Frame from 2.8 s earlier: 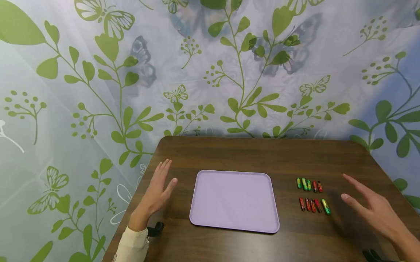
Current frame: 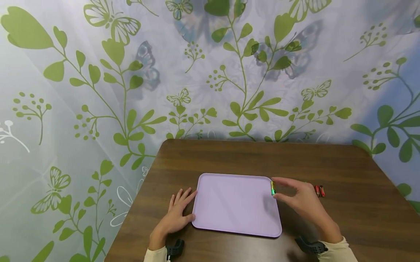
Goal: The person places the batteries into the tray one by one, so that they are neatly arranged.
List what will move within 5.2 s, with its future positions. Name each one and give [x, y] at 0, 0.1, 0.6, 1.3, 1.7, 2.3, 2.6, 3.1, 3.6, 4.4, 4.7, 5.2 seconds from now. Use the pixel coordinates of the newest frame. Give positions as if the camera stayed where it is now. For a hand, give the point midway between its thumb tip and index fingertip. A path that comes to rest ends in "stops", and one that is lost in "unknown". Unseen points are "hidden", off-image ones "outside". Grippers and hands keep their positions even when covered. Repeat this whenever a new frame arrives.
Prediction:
green and yellow battery: [272, 188] [265, 187] [236, 180] [207, 190] [201, 195] stops
right hand: [276, 189] [269, 187] [239, 181] [209, 190] [203, 197] [199, 197] [199, 197] [215, 194] [241, 192] [288, 201] [305, 202] [320, 208]

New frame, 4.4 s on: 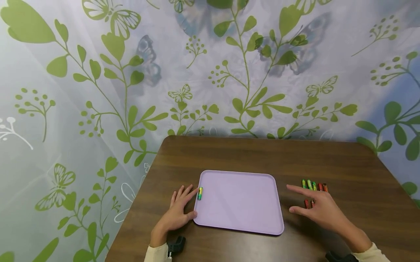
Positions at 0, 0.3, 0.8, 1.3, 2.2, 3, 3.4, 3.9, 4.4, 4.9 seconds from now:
red and black battery: [324, 209] [324, 209] [324, 209] [324, 208] [321, 200] [289, 187] [267, 183] [248, 178] [226, 181] [210, 188]
right hand: [292, 200] [309, 201] [324, 207] [325, 209] [324, 202] [291, 189] [271, 184] [250, 180] [228, 183] [212, 188]

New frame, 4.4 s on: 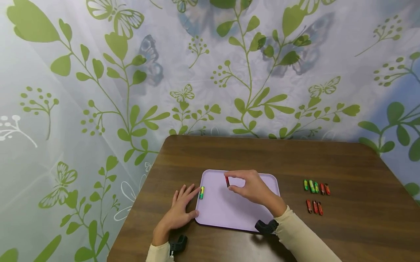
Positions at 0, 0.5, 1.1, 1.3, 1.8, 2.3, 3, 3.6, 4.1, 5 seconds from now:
red and black battery: [228, 181] [212, 187] [207, 191] stops
right hand: [229, 183] [214, 188] [208, 192] [206, 193] [207, 194] [221, 192] [262, 195] [297, 200] [322, 206] [323, 207]

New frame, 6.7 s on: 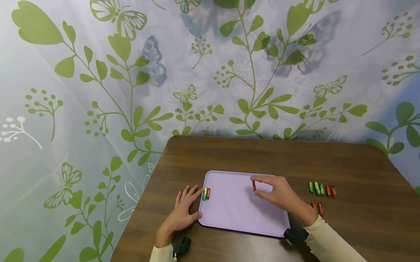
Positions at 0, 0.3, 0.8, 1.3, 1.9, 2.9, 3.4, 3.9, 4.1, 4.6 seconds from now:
red and black battery: [254, 186] [238, 187] [221, 189] [213, 192] stops
right hand: [257, 187] [240, 188] [222, 190] [214, 194] [211, 195] [228, 193] [251, 197] [278, 201] [287, 202] [308, 204]

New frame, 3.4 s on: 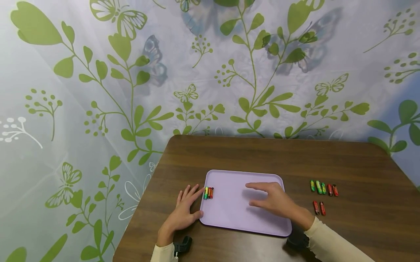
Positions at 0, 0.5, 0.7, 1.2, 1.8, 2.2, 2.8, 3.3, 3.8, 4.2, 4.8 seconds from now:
red and black battery: [322, 208] [322, 208] [322, 208] [322, 208] [322, 208] [322, 208] [324, 207] [316, 200] [294, 194] [277, 191] [251, 188]
right hand: [252, 196] [279, 200] [289, 201] [310, 204] [325, 207] [326, 210] [326, 208] [319, 202] [297, 196] [279, 192] [253, 189]

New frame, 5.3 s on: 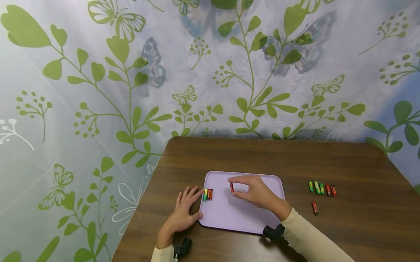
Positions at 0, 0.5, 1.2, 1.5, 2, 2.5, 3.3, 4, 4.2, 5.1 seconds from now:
red and black battery: [232, 188] [221, 192] [215, 193] stops
red and black battery: [315, 208] [315, 208] [315, 208] [315, 208] [315, 208] [315, 208] [315, 208] [316, 208] [316, 208] [295, 196]
right hand: [233, 189] [222, 193] [214, 195] [216, 195] [236, 191] [265, 195] [306, 203] [318, 209] [318, 209] [297, 198]

